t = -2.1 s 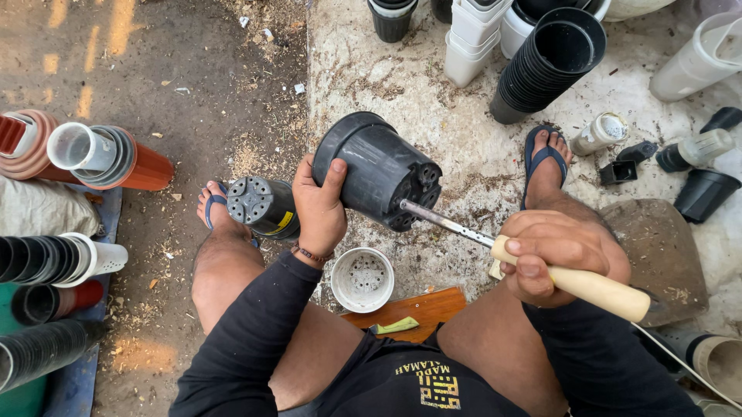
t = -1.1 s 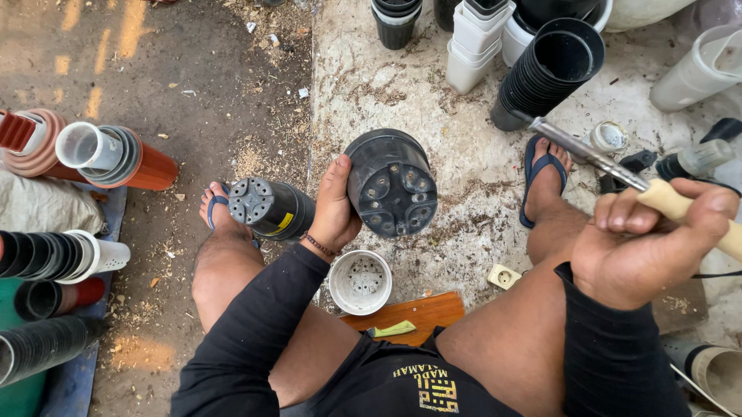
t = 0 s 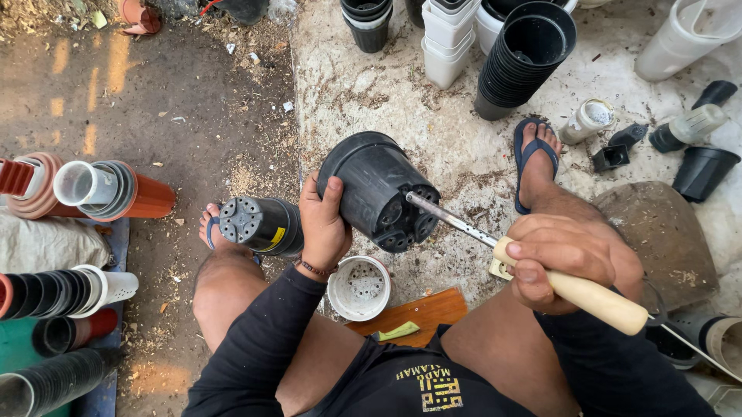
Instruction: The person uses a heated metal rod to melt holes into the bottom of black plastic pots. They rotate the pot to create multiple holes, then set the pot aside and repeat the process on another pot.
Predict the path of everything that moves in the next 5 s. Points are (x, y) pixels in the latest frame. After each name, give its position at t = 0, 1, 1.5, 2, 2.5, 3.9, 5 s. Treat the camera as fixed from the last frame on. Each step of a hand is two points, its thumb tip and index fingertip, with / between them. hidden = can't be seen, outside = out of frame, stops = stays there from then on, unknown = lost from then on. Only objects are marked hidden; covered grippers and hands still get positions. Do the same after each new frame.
soldering iron with wooden handle: (522, 258) (556, 248) (560, 231) (525, 252) (492, 277) (529, 258) (668, 175)
black plastic pot with melted holes: (378, 191) (377, 191) (372, 185) (370, 180) (364, 174) (363, 171) (443, 208)
left hand: (331, 180)/(337, 172) (330, 175)/(343, 169) (318, 164)/(345, 157) (310, 164)/(336, 157) (299, 164)/(325, 152) (301, 166)/(319, 160) (420, 242)/(434, 246)
right hand: (519, 246)/(520, 240) (570, 241)/(567, 236) (587, 226)/(573, 229) (545, 255)/(541, 243) (489, 273)/(492, 263) (549, 263)/(544, 247) (726, 221)/(693, 201)

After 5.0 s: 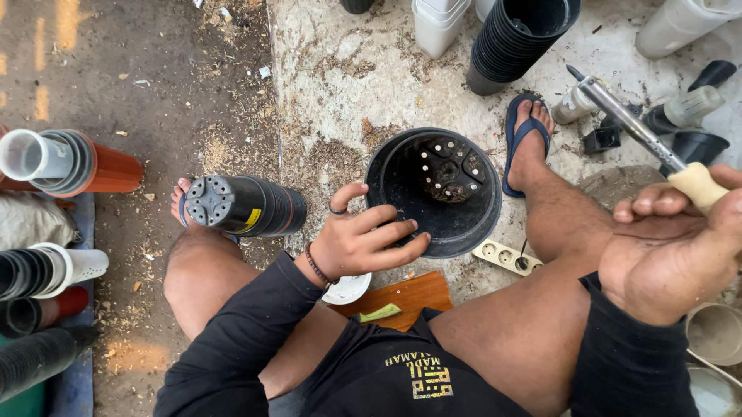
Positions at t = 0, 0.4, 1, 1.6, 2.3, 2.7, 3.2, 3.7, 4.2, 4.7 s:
soldering iron with wooden handle: (678, 168) (705, 152) (721, 135) (716, 144) (728, 150) outside outside hidden hidden hidden
black plastic pot with melted holes: (434, 192) (383, 103) (414, 101) (408, 104) (410, 105) outside outside (515, 4) stops
left hand: (407, 235)/(422, 241) (356, 88)/(364, 92) (387, 73)/(395, 97) (375, 85)/(392, 95) (378, 72)/(387, 104) outside (536, 19)/outside unknown
right hand: (736, 222)/(701, 197) outside/(716, 236) outside/(735, 265) outside/(737, 229) outside outside outside (621, 129)/(605, 135) (589, 113)/(578, 121) (621, 87)/(610, 96)

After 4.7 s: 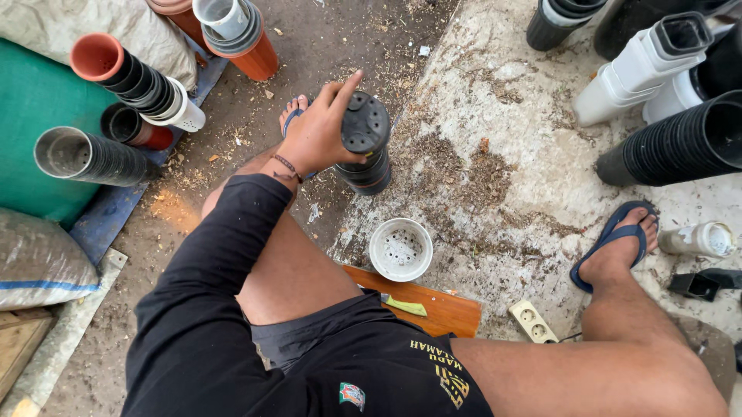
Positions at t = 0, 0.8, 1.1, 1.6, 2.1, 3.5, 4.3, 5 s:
black plastic pot with yellow label: (363, 127) (432, 115) (442, 104) (383, 35) (391, 50) (426, 69) (417, 71) (418, 52)
plain black plastic pot: hidden hidden hidden (488, 132) (492, 149) (501, 144) (480, 146) (462, 153)
left hand: (362, 163)/(358, 77) (419, 124)/(407, 54) (419, 87)/(414, 49) (362, 24)/(357, 13) (332, 13)/(404, 27) (377, 43)/(437, 62) (360, 20)/(436, 44) (433, 130)/(392, 27)
right hand: outside/(724, 256) outside (521, 122)/(493, 124) (545, 154)/(524, 140) (550, 155)/(529, 138) (585, 149)/(561, 141) (562, 144)/(541, 138) (512, 140)/(508, 158)

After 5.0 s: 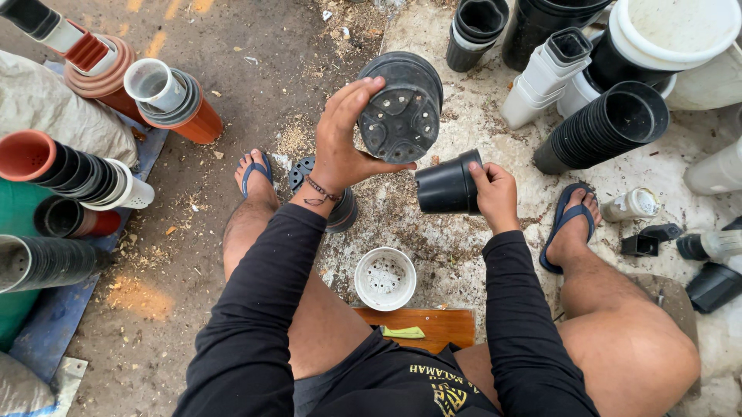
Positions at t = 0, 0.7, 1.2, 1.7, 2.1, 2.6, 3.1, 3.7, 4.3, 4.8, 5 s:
black plastic pot with yellow label: (399, 108) (399, 109) (398, 115) (398, 113) (394, 113) (390, 110) (391, 114) (422, 141) (412, 138) (440, 146) hidden
plain black plastic pot: (450, 184) (463, 185) (526, 172) (517, 201) (492, 224) stops
black plastic pot with white-stained base: hidden hidden hidden hidden (518, 177) (536, 168) (532, 166) (539, 173) (503, 169) (471, 174) (465, 173)
left hand: (413, 168)/(368, 90) (414, 166)/(379, 96) (416, 162)/(386, 89) (417, 161)/(386, 89) (415, 160)/(381, 89) (411, 159)/(373, 87) (411, 164)/(378, 91) (431, 191)/(430, 116) (428, 192)/(423, 112) (434, 211)/(437, 126) (434, 207)/(435, 125)
right hand: (471, 161)/(471, 176) (489, 161)/(483, 174) (510, 180)/(516, 184) (482, 210)/(490, 213) (554, 169)/(547, 169) (591, 159)/(562, 149) (591, 154)/(559, 145) (558, 167)/(535, 147) (545, 162)/(523, 146) (508, 163)/(487, 151) (500, 163)/(484, 152)

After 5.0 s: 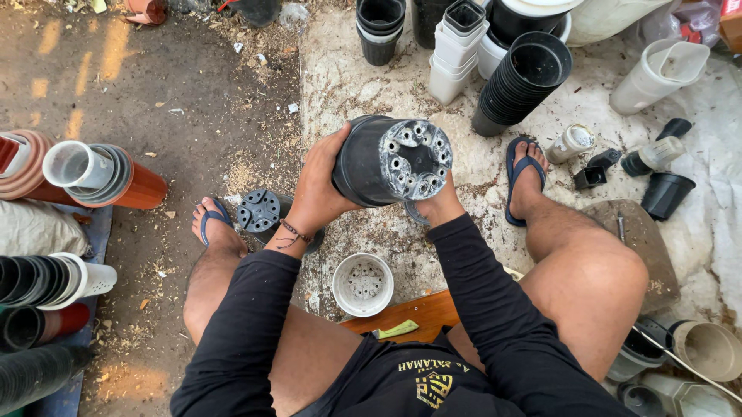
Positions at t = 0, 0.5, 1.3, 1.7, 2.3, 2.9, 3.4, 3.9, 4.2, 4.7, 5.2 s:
black plastic pot with white-stained base: (394, 161) (380, 148) (382, 142) (387, 131) (384, 142) (366, 162) stops
left hand: (374, 202)/(346, 125) (378, 195)/(334, 123) (374, 186)/(337, 120) (354, 170)/(341, 131) (353, 168)/(344, 136) (384, 217)/(328, 136) (379, 221)/(321, 143) stops
right hand: (426, 142)/(408, 136) (413, 139)/(388, 141) (431, 128)/(423, 119) (430, 124)/(443, 104) (434, 129)/(428, 110) (415, 142)/(407, 112) (424, 131)/(388, 124) (421, 132)/(389, 124) (422, 138)/(391, 131) (421, 144)/(382, 131) (421, 149)/(382, 137)

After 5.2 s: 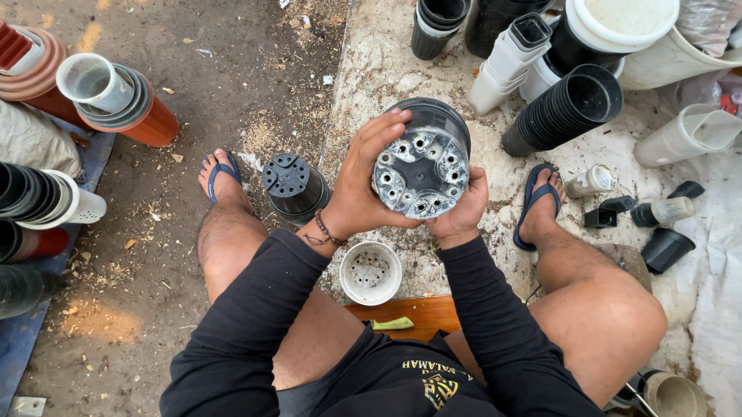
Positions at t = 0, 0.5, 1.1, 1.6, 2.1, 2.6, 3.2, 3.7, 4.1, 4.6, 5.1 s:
soldering iron with wooden handle: (641, 289) (641, 289) (641, 289) (641, 289) (641, 289) (641, 289) (641, 289) (641, 289) (641, 289) (641, 289) (619, 303)
black plastic pot with yellow label: hidden hidden hidden hidden hidden (395, 153) (398, 163) (520, 152) (591, 175) (500, 182) (490, 169)
black plastic pot with white-stained base: (421, 160) (417, 156) (414, 157) (402, 148) (397, 139) (374, 110) (372, 110) (383, 148) (382, 185) (454, 227) (454, 227)
left hand: (425, 219)/(404, 129) (424, 215)/(398, 126) (420, 218)/(396, 130) (415, 201)/(370, 100) (340, 122)/(372, 115) (323, 118)/(395, 120) (329, 121)/(395, 126) (366, 130)/(345, 123) (391, 200)/(363, 160) (435, 142)/(452, 152) (476, 216)/(491, 130)
right hand: (472, 156)/(437, 135) (464, 169)/(449, 138) (457, 168)/(439, 140) (454, 169)/(437, 141) (416, 185)/(414, 150) (461, 175)/(479, 158) (452, 162)/(463, 156) (578, 169)/(594, 166) (650, 198)/(669, 197) (575, 208)/(591, 199) (668, 290)/(621, 279)

